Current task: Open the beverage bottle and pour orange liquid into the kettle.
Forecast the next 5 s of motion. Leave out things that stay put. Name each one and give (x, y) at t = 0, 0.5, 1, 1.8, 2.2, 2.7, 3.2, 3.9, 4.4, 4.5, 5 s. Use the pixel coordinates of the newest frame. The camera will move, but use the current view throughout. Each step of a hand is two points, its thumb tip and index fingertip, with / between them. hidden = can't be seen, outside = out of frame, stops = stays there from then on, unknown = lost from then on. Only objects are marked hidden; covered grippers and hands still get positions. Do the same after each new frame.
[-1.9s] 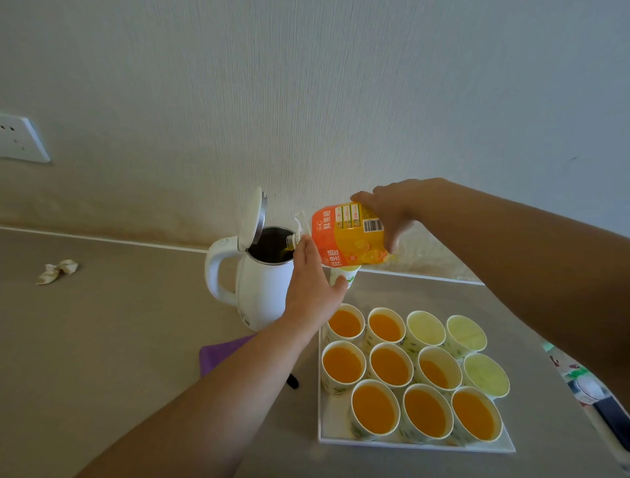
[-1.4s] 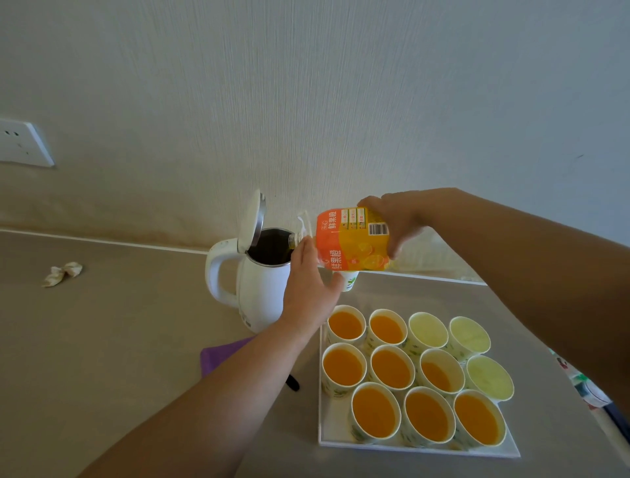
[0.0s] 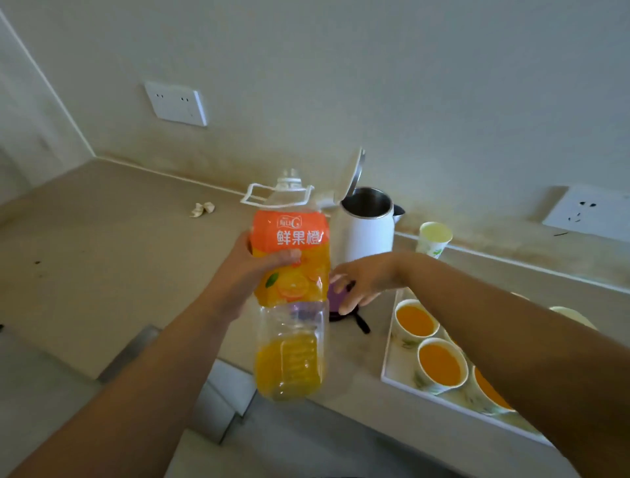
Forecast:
orange juice bottle: (291, 294) (220, 323) (223, 308) (274, 263) (296, 249) (301, 250) (302, 248) (291, 247) (289, 244) (285, 239) (291, 254)
white bottle cap: (307, 332) (295, 333) (309, 237) (330, 157) (354, 159) (361, 162) (354, 158) (340, 165) (343, 177) (338, 168) (334, 158)
left hand: (302, 259)/(296, 231) (247, 302)/(244, 260) (254, 304)/(257, 243) (293, 254)/(318, 205) (314, 247)/(330, 190) (323, 246)/(334, 187) (324, 244)/(331, 185) (308, 250)/(323, 197) (315, 247)/(319, 188) (305, 245)/(318, 188) (305, 251)/(325, 202)
right hand: (339, 311)/(323, 282) (294, 341)/(299, 308) (318, 252)/(319, 228) (354, 185)/(331, 163) (339, 149)/(362, 163) (349, 143)/(395, 181) (344, 144)/(364, 161) (338, 162)/(344, 159) (340, 162)/(372, 187) (335, 161)/(355, 170) (336, 159)/(348, 159)

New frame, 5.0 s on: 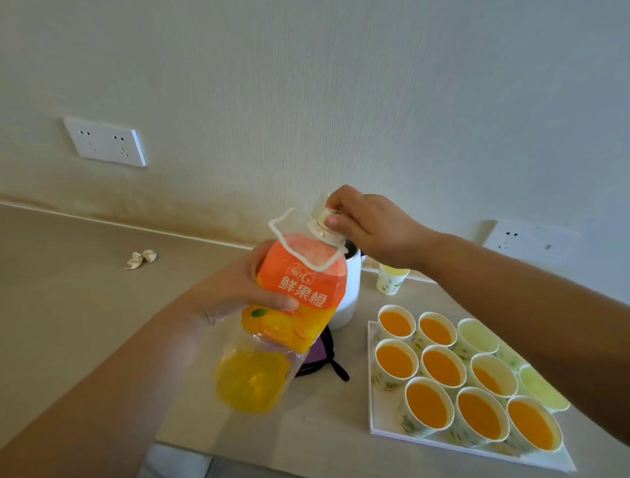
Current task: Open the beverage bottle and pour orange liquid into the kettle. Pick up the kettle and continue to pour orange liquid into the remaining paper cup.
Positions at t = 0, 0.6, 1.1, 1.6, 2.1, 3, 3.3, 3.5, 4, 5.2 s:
orange juice bottle: (283, 320) (247, 318) (217, 243) (245, 228) (264, 219) (269, 217) stops
white bottle cap: (330, 219) (286, 241) (213, 166) (241, 167) (264, 160) (270, 159) stops
white electric kettle: (348, 286) (348, 286) (348, 286) (348, 286) (341, 281) (338, 280) (321, 292) (323, 289) (324, 279) (320, 278)
left hand: (299, 315)/(305, 254) (264, 326)/(256, 253) (240, 226)/(193, 208) (256, 225)/(224, 208) (279, 215)/(247, 202) (295, 267)/(296, 253) (302, 267)/(300, 259) (302, 269)/(298, 260) (301, 271)/(295, 262) (284, 283)/(282, 264)
right hand: (322, 214)/(329, 211) (269, 241)/(305, 240) (231, 281)/(236, 258) (232, 275)/(256, 244) (267, 259)/(276, 261) (286, 283)/(284, 280) (300, 247)/(304, 233) (316, 255)/(329, 227) (313, 273)/(315, 276) (336, 275)/(342, 275)

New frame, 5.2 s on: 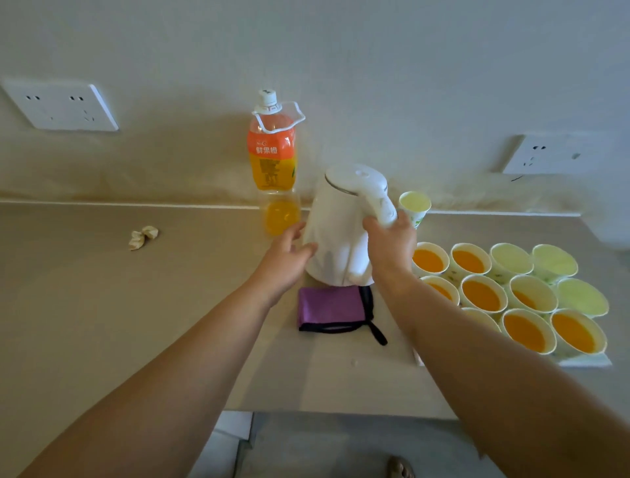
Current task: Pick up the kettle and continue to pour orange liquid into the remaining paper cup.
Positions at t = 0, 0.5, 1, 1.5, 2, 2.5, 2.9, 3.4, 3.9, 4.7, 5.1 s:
white electric kettle: (343, 227) (429, 196) outside outside outside outside outside outside outside outside outside
left hand: (315, 238)/(306, 217) (400, 139)/(388, 126) (599, 148)/(556, 139) outside outside outside outside outside outside/(629, 175) outside outside
right hand: (369, 221)/(377, 220) (490, 127)/(503, 153) outside outside outside outside outside outside outside outside outside

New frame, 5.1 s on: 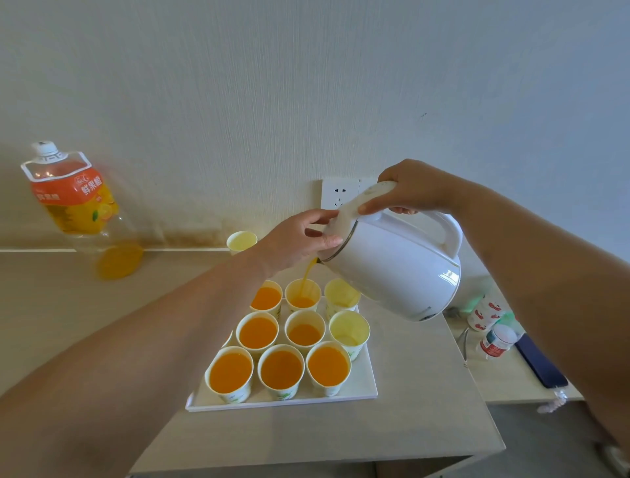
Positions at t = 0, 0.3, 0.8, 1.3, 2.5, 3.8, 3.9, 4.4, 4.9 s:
white electric kettle: (391, 256) (392, 257) (395, 255) (397, 256) (398, 251) (394, 254) (392, 255) (388, 243) (421, 260)
left hand: (341, 238)/(340, 213) (341, 238)/(340, 212) (343, 237)/(341, 211) (343, 237)/(342, 210) (344, 231)/(343, 205) (341, 234)/(339, 209) (341, 234)/(339, 210) (346, 212)/(343, 185) (373, 237)/(371, 211)
right hand: (359, 209)/(389, 205) (358, 209)/(388, 204) (360, 206)/(389, 201) (361, 206)/(390, 200) (360, 200)/(388, 195) (356, 204)/(384, 198) (357, 206)/(386, 200) (373, 187)/(400, 190) (392, 210)/(420, 205)

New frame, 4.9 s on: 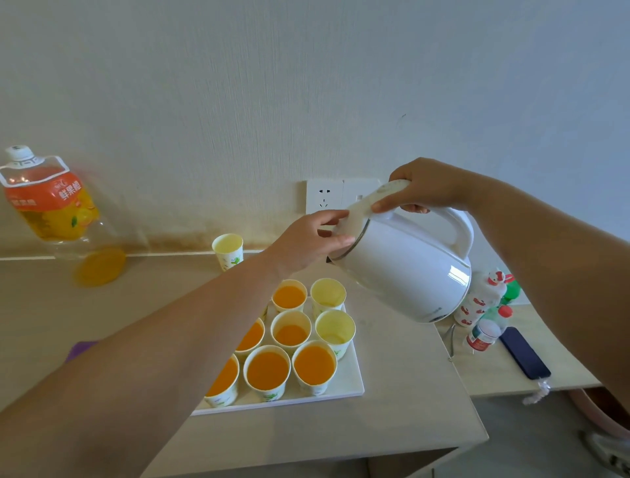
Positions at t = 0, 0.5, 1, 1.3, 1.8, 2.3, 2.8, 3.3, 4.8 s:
white electric kettle: (402, 257) (409, 267) (412, 265) (414, 264) stops
left hand: (354, 236)/(352, 211) (355, 249)/(354, 225) (358, 249)/(355, 224) (359, 247)/(357, 222) stops
right hand: (372, 209)/(399, 204) (370, 222)/(398, 216) (370, 220)/(398, 214) (372, 218)/(399, 213) (374, 217)/(401, 213) (373, 217)/(399, 213) stops

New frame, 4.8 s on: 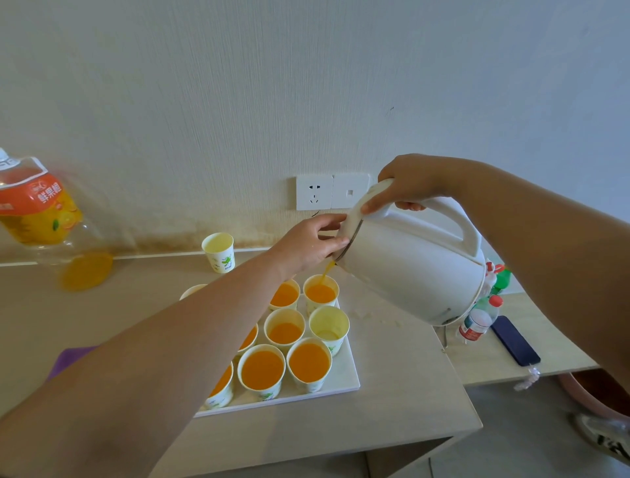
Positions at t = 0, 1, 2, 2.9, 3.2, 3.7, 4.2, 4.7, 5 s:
white electric kettle: (409, 260) (406, 266) (414, 296) (413, 312) (416, 309) (421, 308) (424, 308) stops
left hand: (348, 238)/(351, 215) (346, 242)/(348, 220) (354, 269)/(353, 237) (347, 291)/(347, 261) (348, 288)/(350, 258) (351, 287)/(354, 257) stops
right hand: (359, 208)/(388, 205) (359, 213)/(387, 210) (372, 238)/(399, 235) (355, 261)/(387, 255) (357, 260)/(389, 252) (360, 257)/(392, 249) stops

